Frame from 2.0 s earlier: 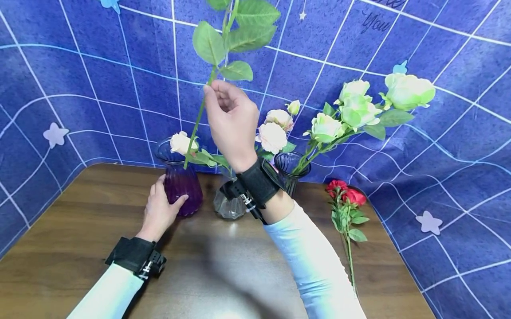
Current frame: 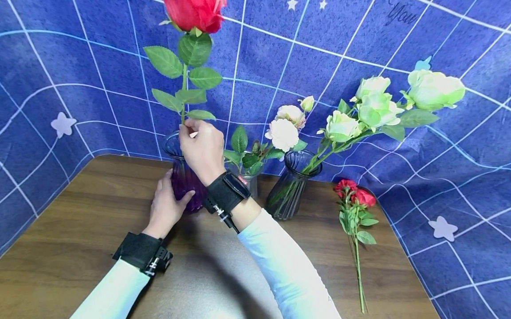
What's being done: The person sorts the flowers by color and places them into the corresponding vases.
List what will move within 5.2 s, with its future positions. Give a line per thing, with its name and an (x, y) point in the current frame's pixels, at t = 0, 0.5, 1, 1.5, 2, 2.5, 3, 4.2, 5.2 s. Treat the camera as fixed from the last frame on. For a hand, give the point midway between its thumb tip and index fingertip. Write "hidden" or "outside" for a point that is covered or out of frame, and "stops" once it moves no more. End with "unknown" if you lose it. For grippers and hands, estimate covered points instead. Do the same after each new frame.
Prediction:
large red rose: (184, 93) (183, 107) (197, 112) (207, 116) (195, 120) (201, 120) stops
right hand: (177, 124) (177, 138) (186, 148) (192, 150) (183, 147) (193, 146) (213, 154) (357, 207) (348, 236)

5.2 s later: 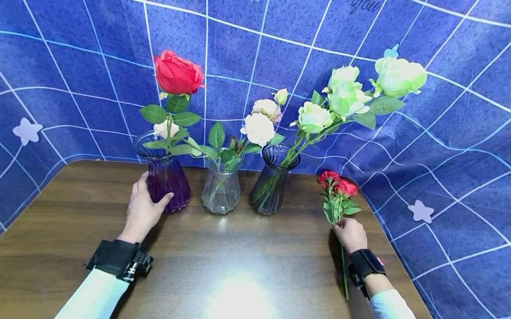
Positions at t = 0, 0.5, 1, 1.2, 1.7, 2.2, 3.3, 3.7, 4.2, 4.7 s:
red carnation: (335, 215) (335, 215) (335, 214) (335, 213) (334, 213) (333, 213) (339, 212) (350, 204) (362, 199) (368, 191)
right hand: (330, 227) (326, 225) (327, 222) (326, 224) (326, 222) (326, 221) (332, 220) (340, 211) (350, 208) (352, 202)

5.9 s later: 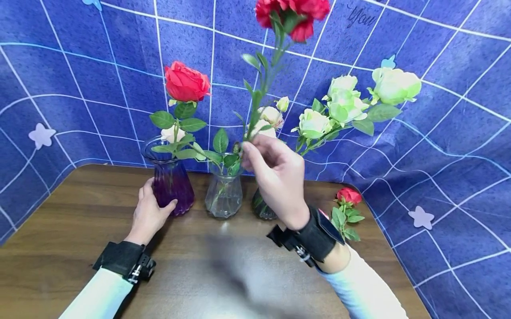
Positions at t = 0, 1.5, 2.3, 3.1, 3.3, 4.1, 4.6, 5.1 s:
red carnation: (253, 120) (171, 69) (162, 113) (175, 131) (178, 135) (185, 142) stops
right hand: (239, 148) (159, 84) (152, 127) (168, 151) (169, 154) (172, 152) (180, 155) (202, 164)

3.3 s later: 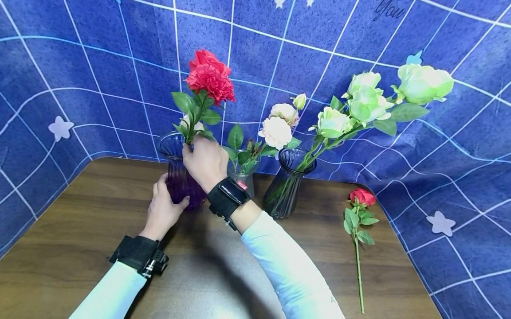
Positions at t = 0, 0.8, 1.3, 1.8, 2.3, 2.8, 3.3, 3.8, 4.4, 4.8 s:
red carnation: (192, 131) (199, 137) stops
right hand: (184, 150) (186, 148) (195, 152) (217, 161) (273, 170) (348, 185) (367, 228) (356, 249) stops

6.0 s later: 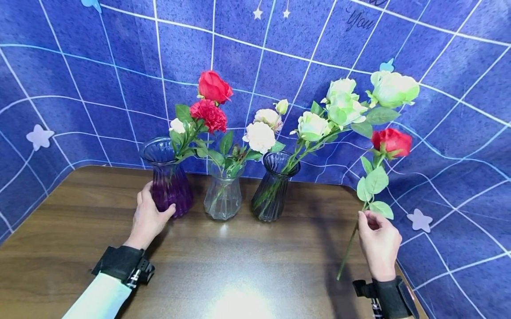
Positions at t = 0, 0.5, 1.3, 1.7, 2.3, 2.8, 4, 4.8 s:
red rose: (366, 204) (365, 176) (253, 97) (201, 81) (176, 93) (178, 117) (189, 140) (189, 143)
right hand: (356, 213) (351, 192) (243, 119) (192, 95) (166, 106) (165, 131) (174, 150) (180, 149)

